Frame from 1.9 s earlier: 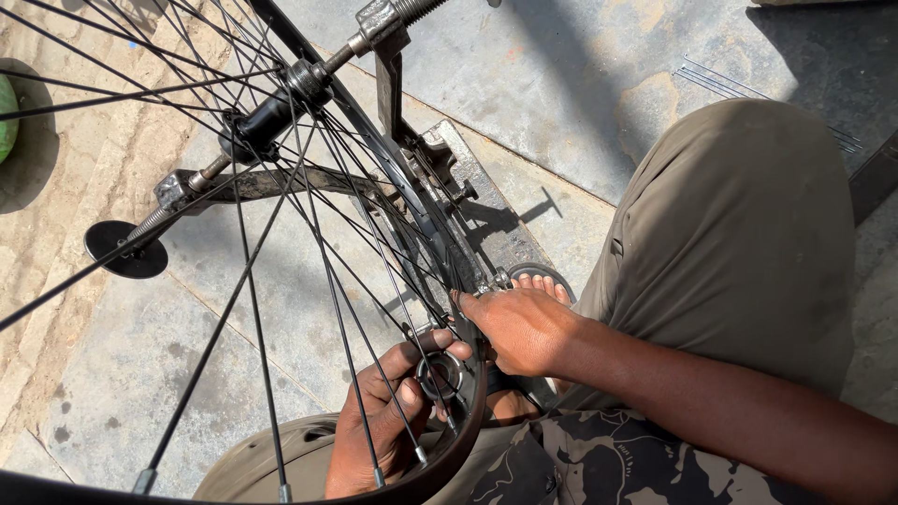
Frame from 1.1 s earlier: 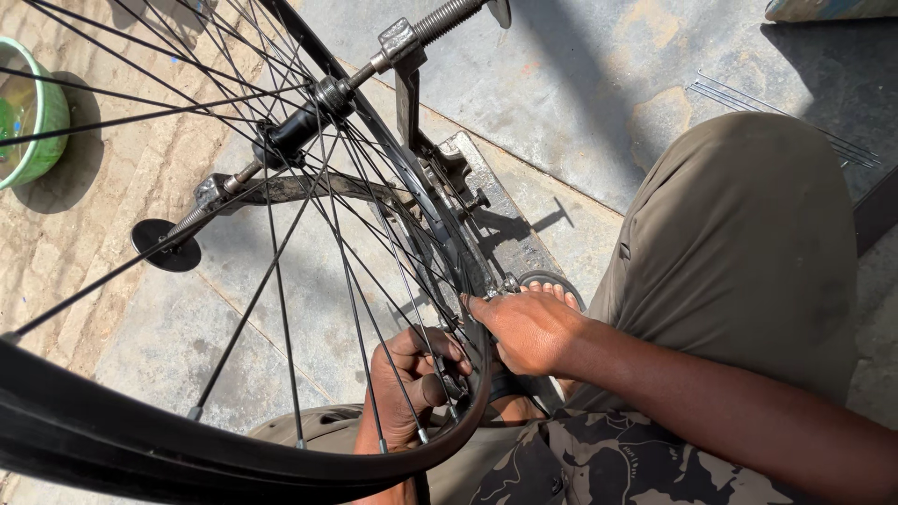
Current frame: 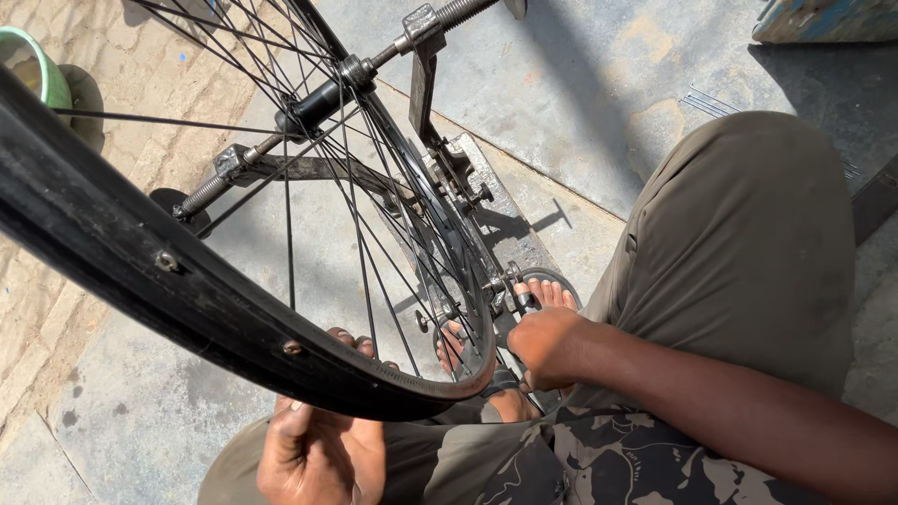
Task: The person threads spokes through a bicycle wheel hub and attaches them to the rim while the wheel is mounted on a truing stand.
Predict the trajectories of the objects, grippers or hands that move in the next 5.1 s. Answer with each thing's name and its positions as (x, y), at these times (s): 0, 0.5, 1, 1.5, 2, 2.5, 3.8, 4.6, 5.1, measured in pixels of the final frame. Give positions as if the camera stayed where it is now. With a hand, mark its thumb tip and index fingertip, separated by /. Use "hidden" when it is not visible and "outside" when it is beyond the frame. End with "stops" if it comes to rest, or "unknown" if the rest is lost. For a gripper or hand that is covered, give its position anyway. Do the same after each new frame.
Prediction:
round metal spoke wrench: (411, 403) (333, 486) hidden hidden hidden hidden hidden hidden hidden
left hand: (290, 392)/(312, 355) (381, 404)/(359, 380) (468, 398)/(460, 369) (502, 408)/(471, 378) (502, 406)/(478, 369) (374, 395)/(383, 396) (483, 368)/(458, 333) (487, 366)/(479, 342) (406, 425)/(379, 396)
right hand: (535, 385)/(539, 356) (530, 383)/(530, 351) (531, 384)/(533, 349) (515, 442)/(489, 413) (502, 423)/(465, 390) (540, 410)/(530, 387) (538, 394)/(532, 384) stops

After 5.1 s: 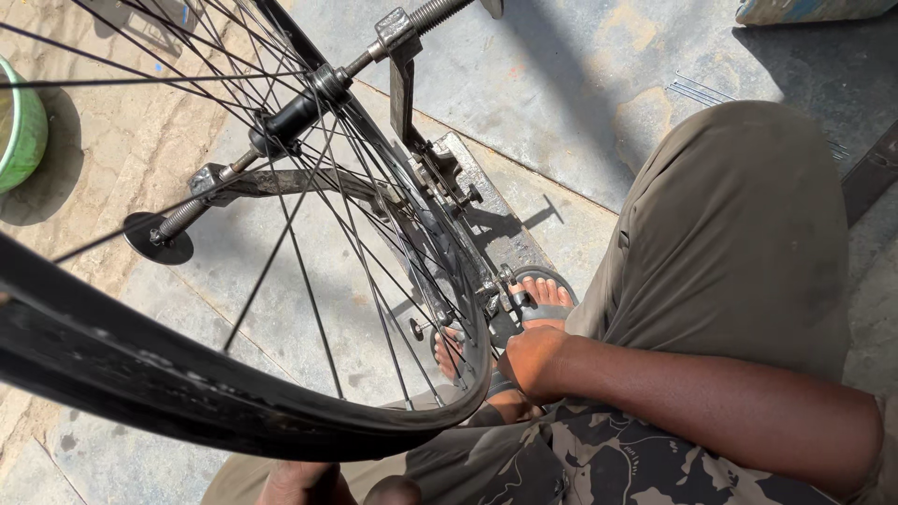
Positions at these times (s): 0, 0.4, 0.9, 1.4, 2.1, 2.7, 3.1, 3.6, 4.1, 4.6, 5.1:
round metal spoke wrench: hidden hidden hidden hidden hidden (485, 274) (480, 290) (470, 317) (465, 322) stops
left hand: (397, 438)/(368, 410) (440, 406)/(419, 380) (463, 363)/(463, 345) (399, 269)/(389, 254) (408, 251)/(412, 248) (398, 273)/(412, 264) (395, 277)/(400, 266) (396, 269)/(407, 260) (395, 271)/(408, 260) (399, 270)/(410, 259) (402, 268)/(416, 262)
right hand: (536, 392)/(530, 379) (540, 402)/(526, 382) (543, 398)/(528, 381) (532, 387)/(527, 380) (534, 354)/(519, 336) (481, 275)/(458, 269) (475, 286)/(448, 288) (462, 303)/(460, 304) (462, 305)/(454, 309) (463, 320)/(450, 321) (453, 335)/(464, 316)

